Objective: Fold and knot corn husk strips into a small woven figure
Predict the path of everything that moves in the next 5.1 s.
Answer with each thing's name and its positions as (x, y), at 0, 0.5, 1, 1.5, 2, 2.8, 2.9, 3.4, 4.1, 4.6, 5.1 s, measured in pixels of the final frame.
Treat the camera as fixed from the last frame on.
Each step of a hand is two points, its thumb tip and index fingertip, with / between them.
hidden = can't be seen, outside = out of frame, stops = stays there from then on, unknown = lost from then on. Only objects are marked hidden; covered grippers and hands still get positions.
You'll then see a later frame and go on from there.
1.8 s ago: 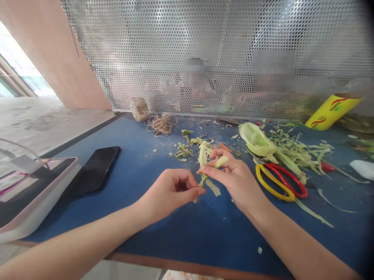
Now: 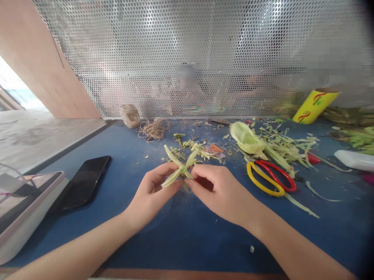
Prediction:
knotted pale green corn husk strips: (183, 170) (183, 178) (183, 176) (184, 174) (188, 169) (193, 191) (191, 188) (186, 181) (188, 172) (185, 176) (184, 180)
left hand: (185, 179)/(188, 175) (187, 181)/(187, 184) (185, 176)/(186, 177) (180, 167)/(195, 165) (182, 171)/(193, 166) (195, 185)/(197, 194) (195, 186)/(198, 191) (188, 174)/(184, 195) (185, 173)/(184, 166) (188, 174)/(188, 183) (188, 175)/(187, 180)
right hand: (190, 185)/(200, 194) (190, 192)/(208, 203) (192, 190)/(210, 199) (189, 173)/(193, 185) (196, 164)/(207, 181) (188, 174)/(192, 179) (189, 172)/(195, 178) (200, 155)/(194, 171) (190, 171)/(185, 169) (189, 177)/(194, 153) (190, 189)/(188, 191)

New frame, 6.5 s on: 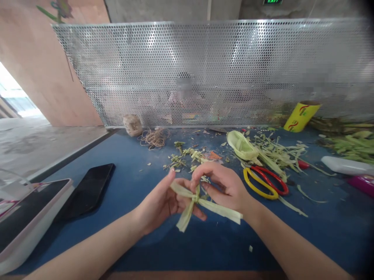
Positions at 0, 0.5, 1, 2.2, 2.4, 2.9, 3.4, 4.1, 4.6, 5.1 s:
knotted pale green corn husk strips: (195, 198) (196, 190) (189, 176) (185, 174) (185, 175) (187, 177) (183, 177) (186, 179) (187, 179) (189, 179)
left hand: (175, 166)/(199, 194) (197, 189)/(200, 186) (177, 171)/(186, 171) (189, 176)/(185, 174) (188, 177)/(184, 174) (191, 184)/(189, 177) (186, 181)/(185, 174) (190, 182)/(189, 181) (190, 183)/(190, 179) (192, 182)/(192, 178)
right hand: (207, 187)/(196, 186) (204, 169)/(201, 158) (193, 177)/(192, 174) (190, 189)/(187, 192) (189, 185)/(190, 186) (189, 176)/(196, 179) (197, 186)/(193, 193) (197, 199)/(185, 194) (193, 188)/(188, 188) (194, 179)/(196, 181)

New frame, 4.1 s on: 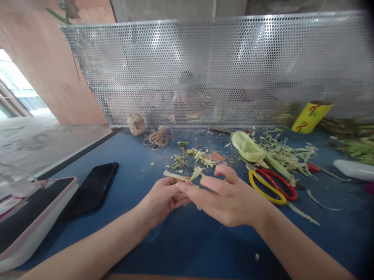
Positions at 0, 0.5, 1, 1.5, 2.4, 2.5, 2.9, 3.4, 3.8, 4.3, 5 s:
knotted pale green corn husk strips: (189, 180) (191, 180) (193, 180) (194, 180) (190, 182) (192, 183) (199, 185) (198, 196) (192, 192) (195, 192) (196, 188)
left hand: (193, 184)/(193, 182) (194, 184)/(194, 180) (196, 184)/(195, 179) (197, 189)/(197, 181) (199, 191)/(199, 193) (199, 192)/(199, 197) (198, 190)/(208, 194) (197, 193)/(207, 200) (194, 190)/(204, 189) (196, 188)/(205, 192) (197, 186)/(205, 189)
right hand: (201, 201)/(189, 196) (197, 190)/(191, 190) (198, 180)/(200, 182) (195, 178)/(200, 177) (195, 186)/(191, 188) (193, 190)/(196, 190) (195, 188)/(200, 172) (198, 193)/(187, 197) (203, 192)/(192, 192) (203, 188)/(197, 190) (205, 192)/(199, 196)

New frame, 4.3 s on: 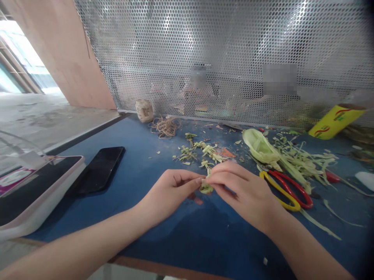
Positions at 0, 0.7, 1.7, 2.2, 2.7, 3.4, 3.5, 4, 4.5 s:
knotted pale green corn husk strips: (206, 186) (206, 183) (206, 182) (205, 190) (204, 187) (207, 185) (208, 183) (211, 178) (214, 180)
left hand: (207, 183)/(216, 188) (209, 181)/(216, 184) (205, 191)/(214, 186) (203, 195)/(210, 199) (208, 195)/(216, 192) (210, 196)/(216, 194) (208, 193)/(216, 193) (203, 192)/(215, 184) (200, 193)/(217, 187)
right hand: (215, 183)/(208, 184) (216, 188)/(208, 191) (213, 186)/(209, 196) (216, 189)/(209, 195) (213, 186)/(208, 186) (216, 187)/(206, 163) (216, 185)/(205, 164) (216, 184)/(218, 148) (209, 190)/(207, 162)

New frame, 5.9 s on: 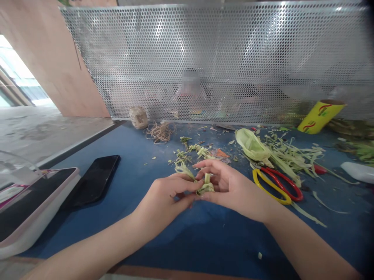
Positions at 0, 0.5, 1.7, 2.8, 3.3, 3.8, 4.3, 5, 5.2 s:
left hand: (197, 196)/(208, 194) (197, 196)/(206, 191) (200, 194)/(201, 163) (202, 196)/(183, 150) (202, 189)/(184, 150) (202, 188)/(183, 147) (204, 193)/(186, 149) (199, 191)/(183, 149) (199, 191)/(183, 148)
right hand: (203, 199)/(197, 169) (204, 194)/(197, 168) (206, 200)/(198, 170) (204, 198)/(198, 169) (205, 195)/(200, 167) (203, 191)/(199, 165) (203, 200)/(196, 164) (205, 191)/(197, 165) (204, 191)/(199, 163)

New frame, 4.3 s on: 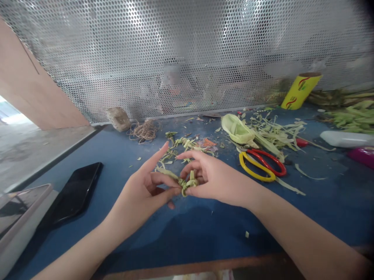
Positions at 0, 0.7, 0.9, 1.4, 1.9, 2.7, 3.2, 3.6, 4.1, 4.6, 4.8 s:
knotted pale green corn husk strips: (187, 183) (183, 179) (184, 178) (184, 180) (184, 181) (180, 179) (180, 178) (182, 173) (180, 172) (185, 174) (185, 175)
left hand: (184, 188)/(165, 145) (180, 187)/(163, 145) (180, 186)/(162, 144) (182, 189)/(158, 143) (180, 188)/(163, 144) (174, 184)/(163, 147) (174, 182)/(164, 146) (177, 183)/(163, 142) (175, 181)/(152, 136) (177, 189)/(140, 138) (177, 187)/(146, 137)
right hand: (185, 195)/(176, 160) (186, 186)/(177, 160) (185, 186)/(178, 158) (184, 189)/(178, 159) (182, 190)/(177, 162) (190, 188)/(180, 158) (184, 190)/(172, 169) (180, 182)/(175, 170) (181, 179)/(176, 162) (186, 184)/(179, 163) (186, 185)/(178, 164)

